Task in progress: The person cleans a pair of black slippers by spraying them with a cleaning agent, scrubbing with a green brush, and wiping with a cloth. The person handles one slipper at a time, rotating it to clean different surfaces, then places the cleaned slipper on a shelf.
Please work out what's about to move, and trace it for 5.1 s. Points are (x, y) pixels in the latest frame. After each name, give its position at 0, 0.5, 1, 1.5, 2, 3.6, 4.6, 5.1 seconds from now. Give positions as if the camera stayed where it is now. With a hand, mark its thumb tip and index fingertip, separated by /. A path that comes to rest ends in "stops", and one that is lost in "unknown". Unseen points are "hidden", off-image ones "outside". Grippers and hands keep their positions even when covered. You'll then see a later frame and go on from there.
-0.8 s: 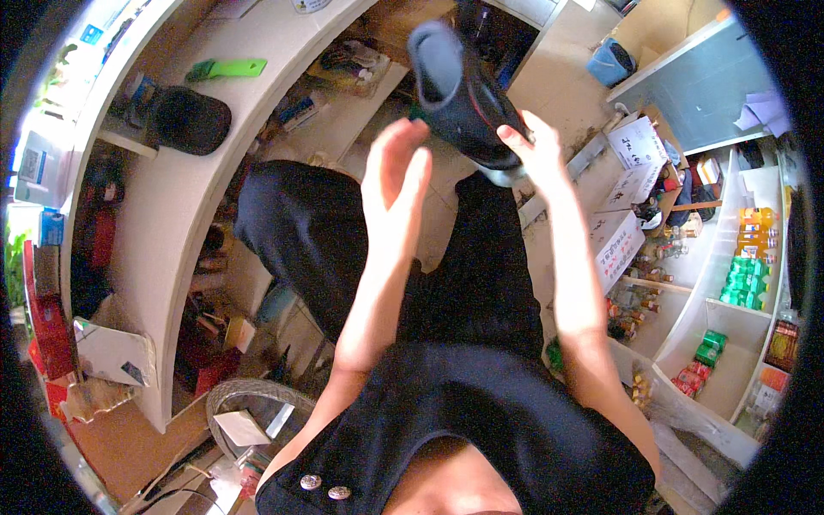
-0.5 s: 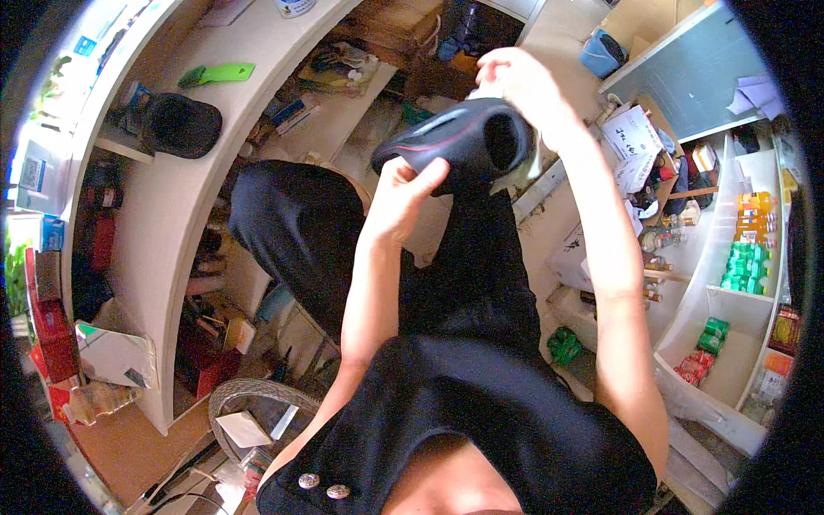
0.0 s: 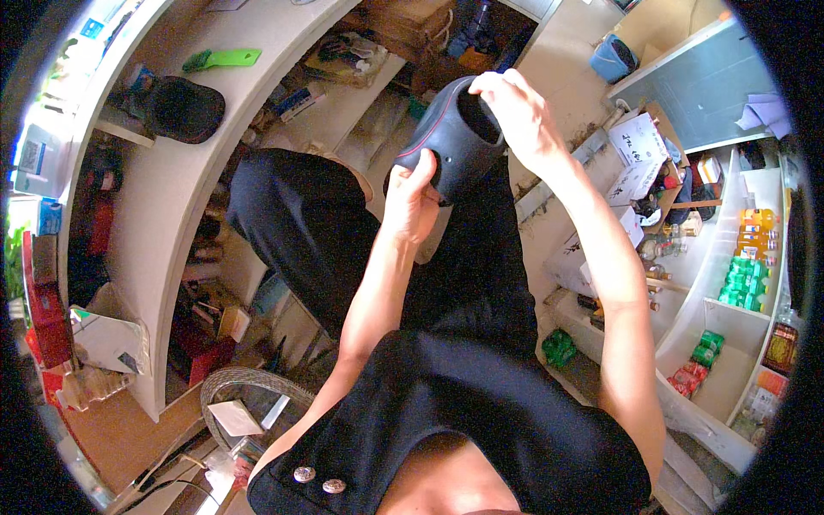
black slipper with red trim: (448, 139) (431, 139) (380, 162) (453, 121) (405, 132) (433, 152) (134, 257) (180, 260)
black slipper with red trim: (174, 108) (174, 108) (174, 108) (174, 108) (174, 108) (174, 108) (174, 108) (204, 104)
light green cloth: (503, 118) (462, 70) (464, 104) (566, 81) (439, 85) (509, 55) (277, 90) (211, 36)
left hand: (429, 147)/(446, 135) (469, 175)/(446, 136) (452, 184)/(435, 148) (447, 152)/(439, 123) (363, 147)/(388, 125) (470, 184)/(445, 134) (131, 284)/(126, 266) (205, 280)/(186, 256)
right hand: (486, 93)/(479, 83) (482, 104)/(479, 80) (394, 188)/(394, 162) (569, 61)/(558, 44) (445, 145)/(449, 127) (484, 44)/(476, 26) (215, 65)/(181, 66) (174, 79)/(166, 76)

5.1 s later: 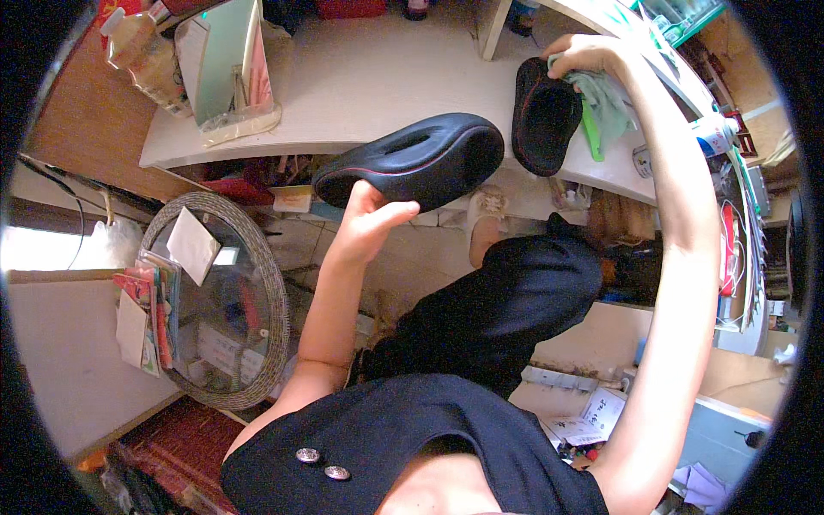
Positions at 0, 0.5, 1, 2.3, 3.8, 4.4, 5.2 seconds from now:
black slipper with red trim: (412, 161) (429, 179) (464, 132) (675, 300) (609, 367) (607, 354) (667, 324)
black slipper with red trim: (546, 116) (505, 75) (499, 76) (730, 261) (574, 392) (644, 313) (653, 345)
light green cloth: (600, 98) (572, 98) (564, 151) (650, 384) (642, 358) (504, 430) (487, 465)
left hand: (413, 206)/(417, 165) (448, 219)/(465, 183) (477, 90)/(466, 108) (689, 251)/(712, 248) (588, 387)/(593, 387) (621, 332)/(631, 316) (654, 323)/(661, 328)
right hand: (557, 71)/(542, 46) (562, 41)/(556, 45) (581, 99)/(570, 98) (653, 401)/(668, 394) (646, 378)/(644, 374) (506, 437)/(509, 432) (493, 468)/(490, 465)

